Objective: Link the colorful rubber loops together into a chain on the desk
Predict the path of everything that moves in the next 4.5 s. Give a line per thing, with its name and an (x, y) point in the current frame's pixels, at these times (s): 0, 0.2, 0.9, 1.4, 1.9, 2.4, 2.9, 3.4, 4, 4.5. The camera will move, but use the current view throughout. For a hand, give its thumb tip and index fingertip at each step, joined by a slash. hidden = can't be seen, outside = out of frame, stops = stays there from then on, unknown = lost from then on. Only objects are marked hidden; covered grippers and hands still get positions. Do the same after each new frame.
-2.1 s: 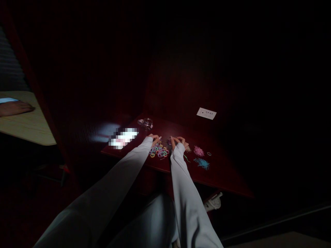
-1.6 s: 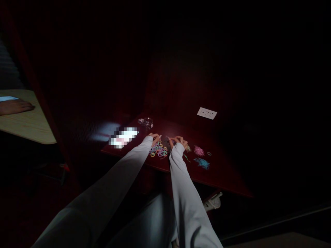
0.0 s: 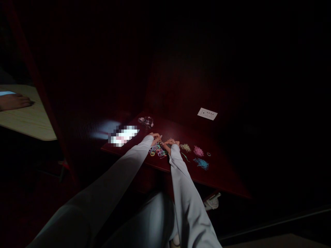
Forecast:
purple rubber loop: hidden (163, 140) (164, 141) (164, 140) (165, 140) (164, 140) (165, 140) (165, 140) (175, 139) hidden
right hand: (163, 140)/(162, 144) (163, 141)/(163, 144) (166, 140)/(164, 143) (165, 141)/(161, 146) (166, 139)/(163, 144) (166, 139)/(164, 142) (166, 139)/(165, 143) (166, 139)/(165, 142) (177, 137)/(174, 140) (188, 141)/(181, 142)

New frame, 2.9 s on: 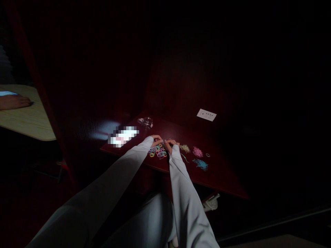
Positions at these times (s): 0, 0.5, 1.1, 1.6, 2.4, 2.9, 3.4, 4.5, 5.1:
purple rubber loop: (164, 141) (165, 141) (174, 140) hidden hidden hidden hidden hidden hidden
right hand: (166, 139)/(164, 143) (166, 139)/(164, 143) (177, 138)/(173, 141) (188, 141)/(181, 142) (177, 140)/(176, 138) (164, 144)/(163, 142) (167, 149)/(162, 147) (169, 148)/(167, 148) (163, 144)/(163, 146)

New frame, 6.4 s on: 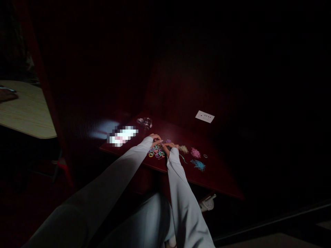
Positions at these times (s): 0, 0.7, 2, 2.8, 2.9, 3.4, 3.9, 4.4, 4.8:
purple rubber loop: hidden hidden (161, 144) (164, 141) (164, 141) (163, 142) (164, 141) (172, 139) hidden
left hand: (161, 141)/(159, 143) (159, 136)/(160, 135) (157, 141)/(158, 141) (161, 141)/(159, 143) (160, 140)/(159, 143) (161, 141)/(160, 142) (160, 140)/(160, 143) (159, 139)/(159, 142) (157, 136)/(158, 140)
right hand: (161, 143)/(162, 145) (174, 140)/(173, 142) (162, 144)/(162, 147) (165, 141)/(163, 142) (167, 140)/(164, 142) (163, 142)/(162, 146) (166, 141)/(163, 145) (174, 140)/(171, 144) (173, 140)/(173, 144)

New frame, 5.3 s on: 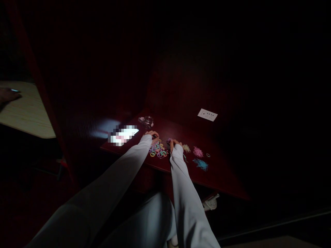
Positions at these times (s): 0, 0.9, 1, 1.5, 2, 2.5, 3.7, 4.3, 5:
purple rubber loop: hidden hidden hidden hidden (162, 144) (165, 142) (164, 141) (174, 140) hidden
right hand: (172, 140)/(169, 143) (162, 144)/(161, 142) (162, 144)/(161, 142) (162, 144)/(163, 144) (163, 144)/(163, 145) (166, 141)/(166, 143) (164, 141)/(163, 144) (175, 138)/(174, 142) (178, 143)/(174, 145)

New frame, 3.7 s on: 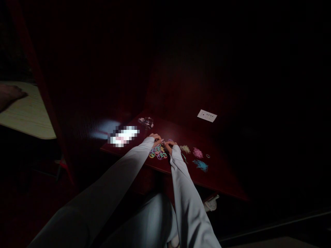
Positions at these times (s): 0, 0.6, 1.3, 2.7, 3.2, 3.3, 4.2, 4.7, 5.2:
purple rubber loop: (164, 142) (173, 141) hidden hidden hidden hidden hidden hidden hidden
right hand: (163, 142)/(163, 145) (174, 139)/(174, 143) (177, 144)/(174, 146) (166, 148)/(165, 147) (167, 149)/(165, 149) (167, 149)/(165, 149) (167, 145)/(166, 145) (168, 144)/(166, 143) (167, 144)/(166, 146)

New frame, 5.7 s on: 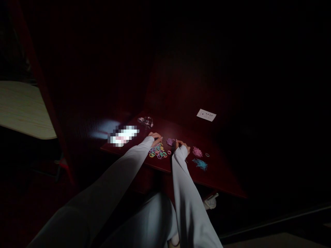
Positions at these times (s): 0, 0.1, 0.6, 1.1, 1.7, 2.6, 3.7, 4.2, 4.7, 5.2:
left hand: (161, 138)/(161, 142) (161, 137)/(161, 142) (160, 136)/(160, 142) (156, 135)/(157, 141) (152, 138)/(155, 138) (160, 148)/(160, 147) (161, 147)/(159, 149) (159, 143)/(157, 146) stops
right hand: (177, 139)/(175, 142) (176, 138)/(174, 142) (178, 142)/(175, 141) (175, 148)/(172, 146) (167, 151)/(167, 150) (162, 156)/(161, 156) (164, 149)/(164, 149) (161, 157)/(161, 156) (161, 155)/(162, 155) (162, 153)/(163, 155)

